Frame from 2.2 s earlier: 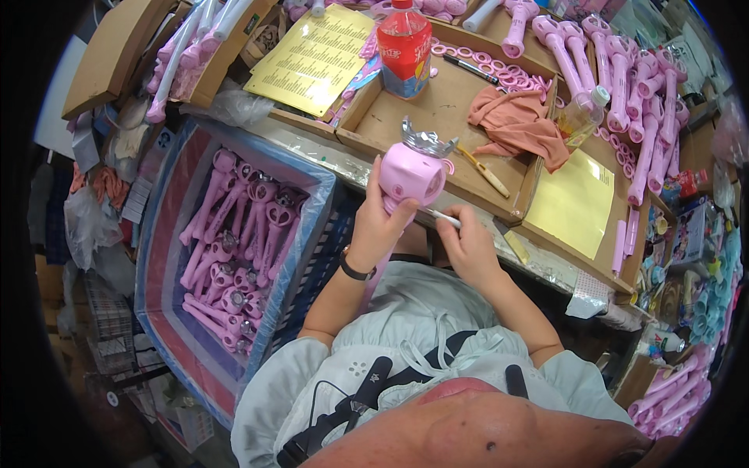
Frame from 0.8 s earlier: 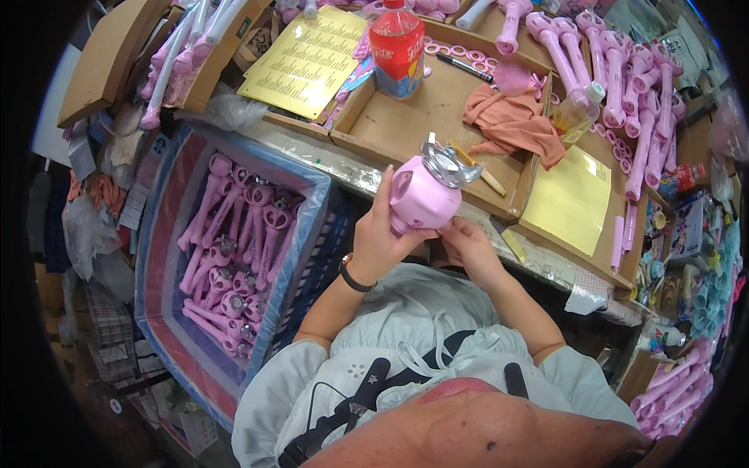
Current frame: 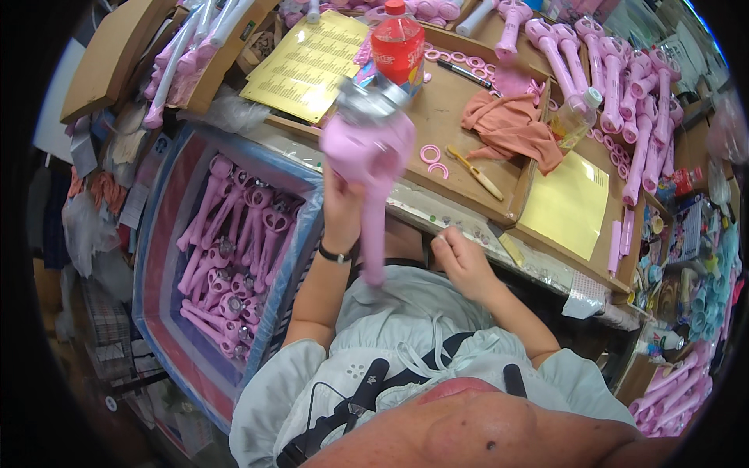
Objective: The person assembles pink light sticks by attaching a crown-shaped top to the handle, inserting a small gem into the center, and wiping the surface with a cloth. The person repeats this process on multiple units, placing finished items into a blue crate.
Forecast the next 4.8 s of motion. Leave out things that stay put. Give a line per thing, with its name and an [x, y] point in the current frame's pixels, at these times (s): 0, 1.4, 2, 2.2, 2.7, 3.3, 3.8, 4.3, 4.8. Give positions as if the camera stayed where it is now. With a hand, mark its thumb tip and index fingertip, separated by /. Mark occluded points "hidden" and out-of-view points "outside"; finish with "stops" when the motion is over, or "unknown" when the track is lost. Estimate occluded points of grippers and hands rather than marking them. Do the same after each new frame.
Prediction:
pink light stick with silver crown: [374, 181] [398, 173] [403, 178] [408, 181] [387, 170] [393, 178] [377, 177] [388, 182] [399, 188]
small white-handled craft knife: hidden [446, 266] [496, 134] [496, 134] [433, 231] [437, 260] [435, 266] [438, 263] [456, 248]
left hand: [356, 186]/[350, 138] [417, 194]/[421, 182] [421, 209]/[418, 175] [424, 213]/[423, 177] [400, 184]/[400, 163] [405, 189]/[412, 177] [314, 165]/[380, 131] [397, 192]/[402, 164] [359, 142]/[334, 118]
right hand: [428, 250]/[437, 245] [415, 276]/[440, 260] [458, 134]/[483, 131] [459, 134]/[480, 135] [396, 260]/[423, 235] [400, 279]/[429, 261] [399, 285]/[426, 265] [405, 282]/[429, 263] [444, 281]/[448, 258]

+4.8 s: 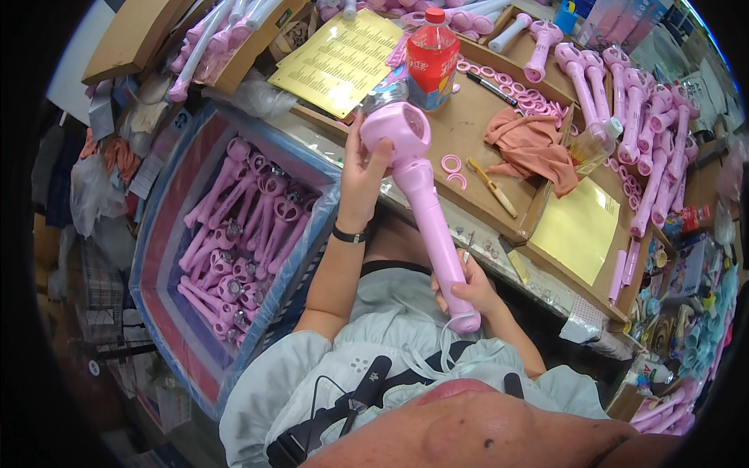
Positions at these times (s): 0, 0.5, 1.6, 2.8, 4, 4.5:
pink light stick with silver crown: [419, 193] [418, 194] [419, 183] [396, 243] [433, 277] [437, 252]
small white-handled craft knife: [466, 259] [464, 252] [472, 268] [461, 246] [477, 272] [497, 246]
left hand: [385, 142]/[363, 116] [355, 149]/[368, 119] [368, 187]/[352, 137] [364, 301]/[382, 188] [420, 329]/[424, 264] [424, 258]/[434, 220]
right hand: [451, 289]/[457, 267] [458, 296]/[448, 271] [437, 280]/[465, 266] [465, 259]/[468, 241] [479, 279]/[479, 273] [509, 245]/[487, 258]

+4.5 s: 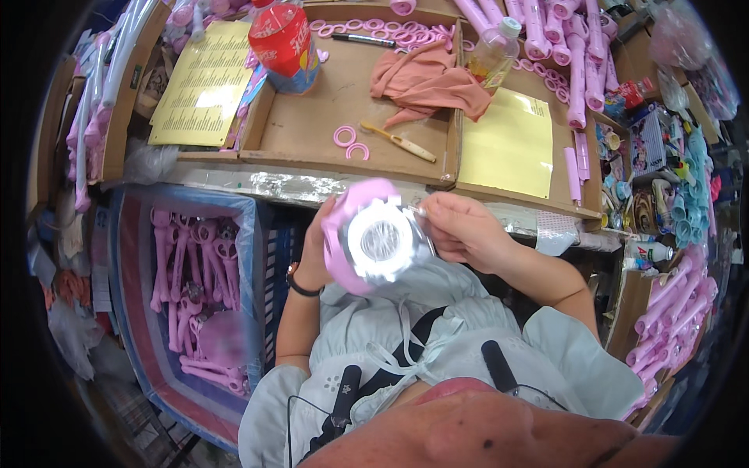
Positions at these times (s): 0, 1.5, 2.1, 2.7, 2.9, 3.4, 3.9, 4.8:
pink light stick with silver crown: [369, 232] [276, 179] [320, 173] [335, 183] [334, 182] [287, 196] [292, 191] [304, 182]
small white-handled craft knife: [418, 209] [495, 176] [495, 176] [495, 176] [495, 176] [494, 171] [416, 159] [356, 168]
left hand: [358, 245]/[353, 200] [196, 194]/[250, 122] [337, 192]/[324, 153] [356, 207]/[346, 161] [355, 206]/[346, 161] [226, 197]/[288, 147] [233, 183]/[291, 142] [314, 189]/[284, 156]
right hand: [432, 202]/[415, 225] [366, 278]/[352, 250] [376, 278]/[363, 253] [378, 127]/[385, 72] [345, 115]/[344, 71] [504, 173]/[512, 159] [438, 170]/[441, 156] [359, 180]/[355, 179]

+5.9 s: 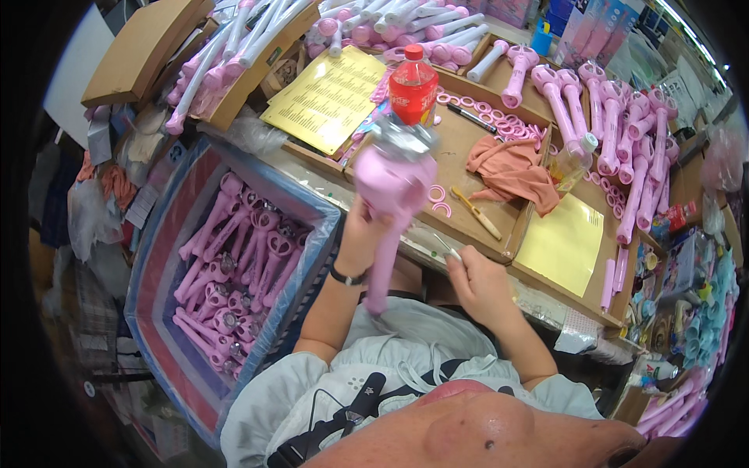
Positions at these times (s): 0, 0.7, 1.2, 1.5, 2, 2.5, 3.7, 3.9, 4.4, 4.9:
pink light stick with silver crown: [392, 213] [412, 195] [405, 198] [405, 202] [337, 228] [344, 233] [342, 234] [334, 229] [370, 233] [380, 237]
small white-handled craft knife: [452, 250] [450, 284] [449, 290] [451, 292] [556, 252] [536, 275] [536, 275] hidden hidden hidden
left hand: [390, 216]/[394, 187] [424, 211]/[422, 192] [405, 198]/[418, 178] [399, 210]/[409, 178] [277, 207]/[329, 174] [285, 216]/[334, 179] [288, 218]/[339, 191] [288, 217]/[333, 195] [320, 254]/[348, 204] [320, 253]/[352, 208]
right hand: [442, 272]/[454, 264] [411, 293]/[439, 283] [411, 301]/[436, 288] [411, 306]/[436, 293] [553, 259]/[560, 257] [585, 219]/[590, 208] [601, 239]/[604, 232] [619, 239]/[618, 228] [474, 243]/[476, 237] [466, 238]/[468, 234]

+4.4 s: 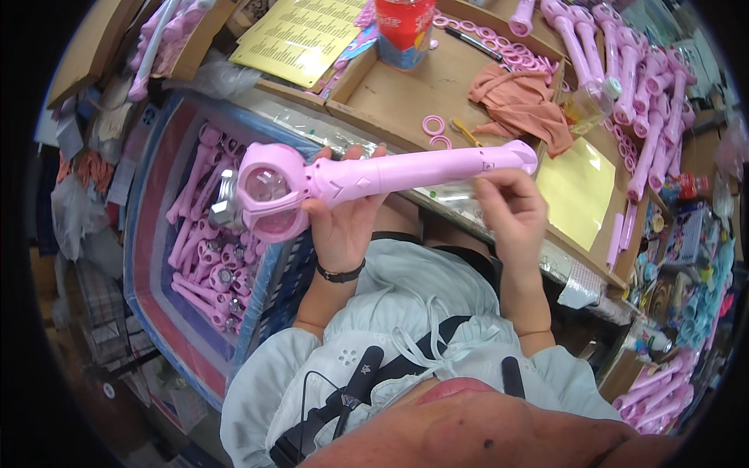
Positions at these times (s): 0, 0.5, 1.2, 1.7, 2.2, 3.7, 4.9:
pink light stick with silver crown: [357, 179] [380, 178] [391, 176] [372, 179] [394, 82] [393, 135] [618, 40]
clear label sticker with black text: [456, 192] [450, 180] [450, 179] [442, 176] [432, 147] hidden hidden
left hand: [299, 211]/[330, 145] [299, 209]/[335, 149] [302, 206]/[338, 147] [294, 221]/[325, 149] [345, 94]/[367, 54] [420, 159]/[415, 145] [456, 186]/[463, 175]
right hand: [482, 189]/[485, 182] [473, 181]/[474, 177] [471, 179]/[473, 177] [471, 180]/[509, 150] [434, 197]/[450, 164] [414, 248]/[419, 222] [613, 64]/[619, 71]

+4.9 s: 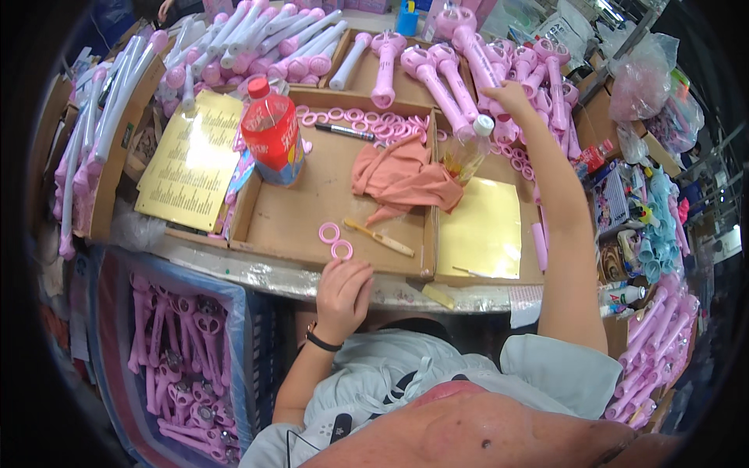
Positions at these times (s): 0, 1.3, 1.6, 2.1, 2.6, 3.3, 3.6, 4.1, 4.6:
pink light stick with silver crown: [480, 64] [571, 95] [571, 95] [571, 95] [571, 95] hidden hidden hidden hidden
nearly empty yellow sticker sheet: [479, 229] [509, 226] [556, 229] [529, 315] [532, 325] [490, 284] [486, 293] [479, 294] [477, 295]
left hand: [368, 282]/[370, 271] [471, 168]/[461, 130] [472, 153]/[451, 120] [477, 291]/[488, 265] [515, 334]/[537, 305] [450, 271]/[462, 250] [473, 274]/[473, 252] [482, 255]/[470, 257] [485, 253]/[469, 259]
right hand: [481, 91]/[489, 94] [539, 193]/[540, 193] [570, 264]/[582, 255] [572, 331]/[582, 295] [543, 329]/[558, 304] [541, 275]/[539, 267] [528, 266]/[527, 256] [500, 265]/[504, 247] [497, 264]/[502, 247]

